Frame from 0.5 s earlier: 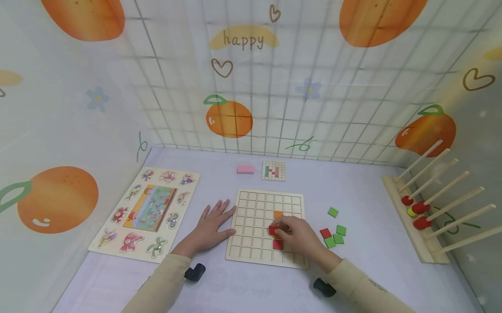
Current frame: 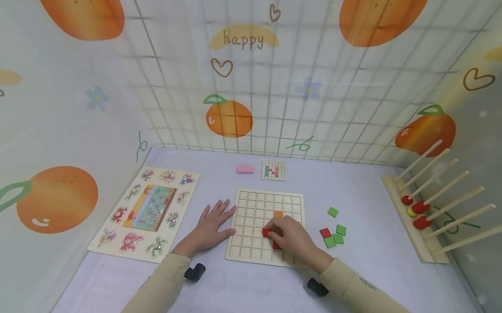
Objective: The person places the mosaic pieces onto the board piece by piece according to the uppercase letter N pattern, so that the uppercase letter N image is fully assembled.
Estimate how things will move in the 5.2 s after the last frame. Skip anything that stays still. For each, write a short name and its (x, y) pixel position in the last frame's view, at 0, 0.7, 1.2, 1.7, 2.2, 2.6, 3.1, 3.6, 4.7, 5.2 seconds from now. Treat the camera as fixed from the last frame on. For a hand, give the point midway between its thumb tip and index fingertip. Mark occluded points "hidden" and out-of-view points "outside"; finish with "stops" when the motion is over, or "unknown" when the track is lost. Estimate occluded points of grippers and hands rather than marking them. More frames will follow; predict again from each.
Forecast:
red square mosaic tile: (325, 233) (325, 233) (325, 233) (325, 233) (325, 233) (325, 233) (325, 233) (319, 227) (316, 226) (313, 221)
right hand: (264, 233) (266, 234) (266, 233) (273, 232) (292, 230) (312, 229) (322, 232) (315, 227) (313, 225) (311, 221)

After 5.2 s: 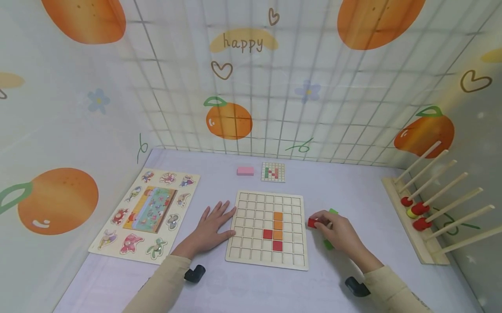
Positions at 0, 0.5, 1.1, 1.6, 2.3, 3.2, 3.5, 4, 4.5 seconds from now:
red square mosaic tile: (312, 223) (300, 222) (278, 221) (265, 222) (258, 223) stops
right hand: (311, 222) (299, 220) (277, 221) (263, 222) (255, 223) (257, 224) (257, 224) (258, 224) (276, 228)

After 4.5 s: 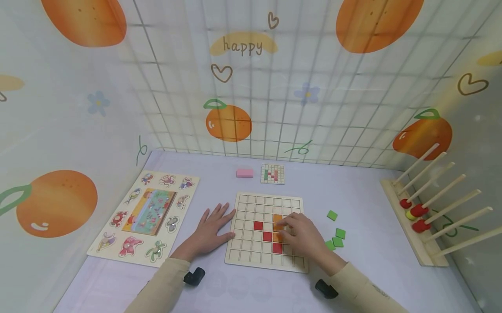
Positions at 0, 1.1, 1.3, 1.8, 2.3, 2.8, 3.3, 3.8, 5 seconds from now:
green square mosaic tile: (330, 245) (329, 245) (328, 245) (317, 236) (314, 232) (313, 233) (308, 230) (295, 223) (259, 217)
right hand: (276, 230) (323, 244) (324, 246) (313, 237) (311, 234) (311, 234) (307, 229) (293, 222) (258, 215)

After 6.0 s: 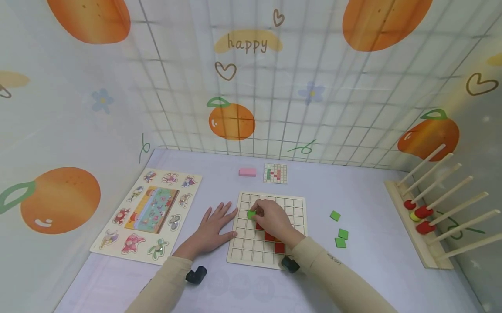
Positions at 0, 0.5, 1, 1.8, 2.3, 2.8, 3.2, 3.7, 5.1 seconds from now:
green square mosaic tile: (340, 243) (340, 243) (340, 243) (340, 243) (340, 243) (340, 243) (340, 243) (337, 241) (320, 230)
right hand: (249, 214) (250, 215) (251, 215) (265, 214) (289, 220) (317, 231) (333, 241) (332, 241) (317, 229)

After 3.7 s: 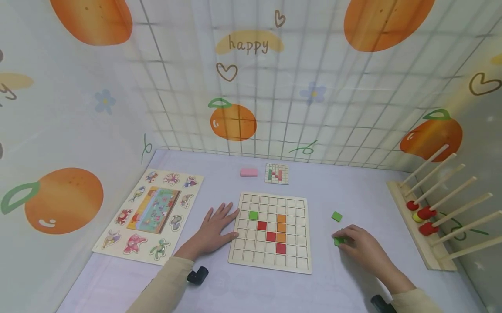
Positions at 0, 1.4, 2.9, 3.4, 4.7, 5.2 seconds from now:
green square mosaic tile: (339, 242) (321, 231) (287, 223) (270, 224) (252, 225) (252, 225)
right hand: (333, 242) (319, 230) (287, 223) (269, 223) (251, 225) (250, 226)

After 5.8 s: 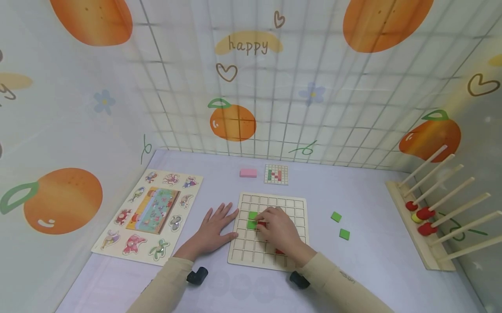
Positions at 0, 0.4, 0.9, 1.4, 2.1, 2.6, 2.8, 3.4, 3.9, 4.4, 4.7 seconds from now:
green square mosaic tile: (344, 234) (344, 234) (344, 234) (344, 234) (344, 233) (326, 229) (324, 228) (323, 230) (318, 228) (303, 230) (293, 230)
right hand: (254, 224) (268, 225) (293, 227) (324, 227) (341, 234) (324, 230) (324, 229) (323, 229) (317, 226) (304, 228) (293, 229)

